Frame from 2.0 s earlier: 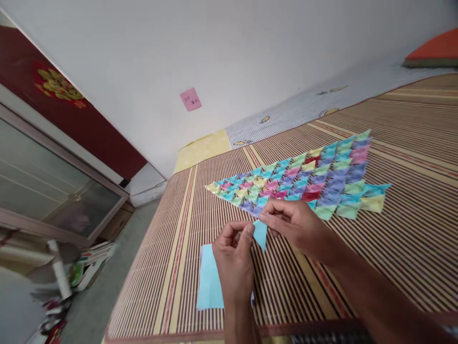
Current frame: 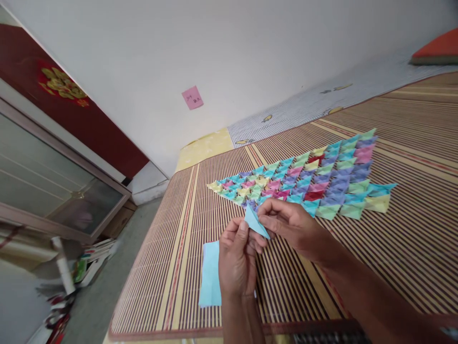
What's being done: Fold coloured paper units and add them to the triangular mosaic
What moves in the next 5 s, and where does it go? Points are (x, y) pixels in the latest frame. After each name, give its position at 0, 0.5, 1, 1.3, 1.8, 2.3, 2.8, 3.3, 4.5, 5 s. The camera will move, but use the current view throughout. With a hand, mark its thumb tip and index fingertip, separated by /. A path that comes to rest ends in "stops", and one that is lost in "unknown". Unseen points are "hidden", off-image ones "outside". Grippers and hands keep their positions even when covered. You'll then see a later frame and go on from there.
left hand: (250, 220)/(251, 226) (260, 220)/(250, 226) (249, 221)/(246, 221) (255, 221)/(251, 222) (253, 219)/(249, 222) (252, 217)/(256, 226) (249, 221)/(251, 224) (250, 221)/(249, 224) (253, 220)/(264, 227) (252, 218)/(256, 223)
right hand: (258, 217)/(263, 225) (263, 213)/(254, 213) (262, 222)/(252, 219) (260, 217)/(258, 225) (259, 216)/(263, 224) (260, 215)/(264, 224) (260, 217)/(260, 225) (261, 220)/(256, 226) (256, 216)/(258, 218) (259, 214)/(253, 212)

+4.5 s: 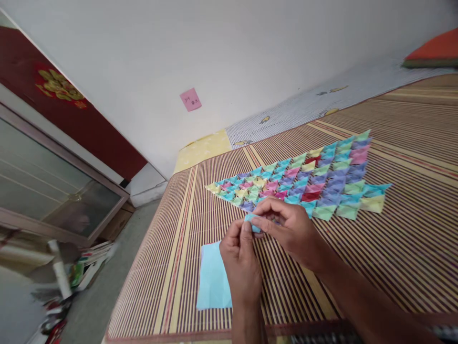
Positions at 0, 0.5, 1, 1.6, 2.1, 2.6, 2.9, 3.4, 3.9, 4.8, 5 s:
left hand: (250, 222)/(261, 228) (249, 220)/(253, 225) (247, 222)/(244, 221) (246, 222)/(243, 218) (244, 222)/(247, 225) (244, 222)/(242, 225) (240, 221)/(235, 223) (239, 223)/(233, 219) (245, 223)/(241, 222) (245, 224)/(245, 224) (250, 227)/(246, 226)
right hand: (253, 217)/(255, 219) (256, 215)/(250, 214) (252, 220)/(252, 224) (262, 218)/(247, 218) (255, 215)/(256, 223) (253, 218)/(259, 220) (256, 216)/(260, 224) (253, 222)/(260, 231) (253, 221)/(260, 229) (255, 220)/(256, 223) (257, 222)/(253, 225)

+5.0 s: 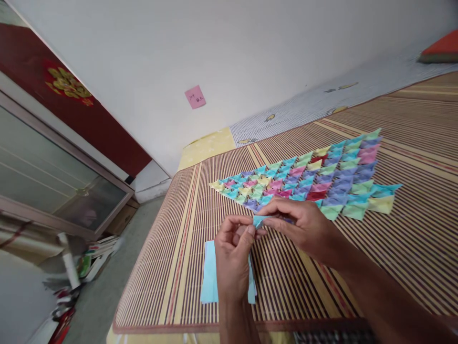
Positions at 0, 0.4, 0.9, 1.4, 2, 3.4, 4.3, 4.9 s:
left hand: (255, 224)/(251, 223) (258, 226)/(254, 229) (249, 220)/(248, 223) (249, 220)/(249, 224) (252, 218)/(253, 222) (248, 212)/(259, 216) (239, 215)/(246, 211) (253, 217)/(249, 217)
right hand: (262, 219)/(258, 221) (264, 224)/(259, 224) (267, 212)/(269, 222) (268, 208)/(269, 218) (272, 206)/(272, 212) (261, 223)/(256, 227) (262, 214)/(261, 220) (259, 219)/(260, 225)

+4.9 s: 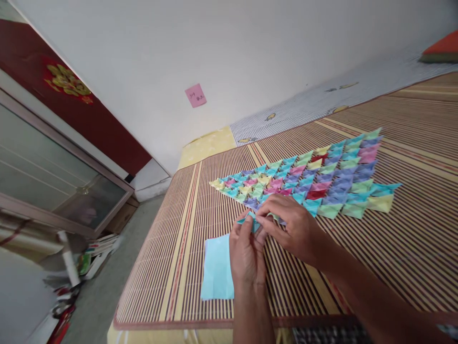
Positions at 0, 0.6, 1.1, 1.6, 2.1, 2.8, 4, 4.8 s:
light blue folded paper unit: (251, 222) (251, 215) (279, 200) (398, 164) (382, 170) (380, 173) stops
left hand: (254, 215)/(250, 215) (251, 215)/(254, 213) (248, 201)/(252, 199) (241, 205)/(243, 203) (244, 205)/(244, 204) (246, 206)/(246, 204) stops
right hand: (260, 217)/(261, 222) (262, 214)/(262, 220) (299, 193)/(295, 201) (412, 155)/(410, 159) (385, 163)/(393, 166) (386, 165)/(391, 167) (396, 164)/(391, 169) (393, 182)/(387, 187)

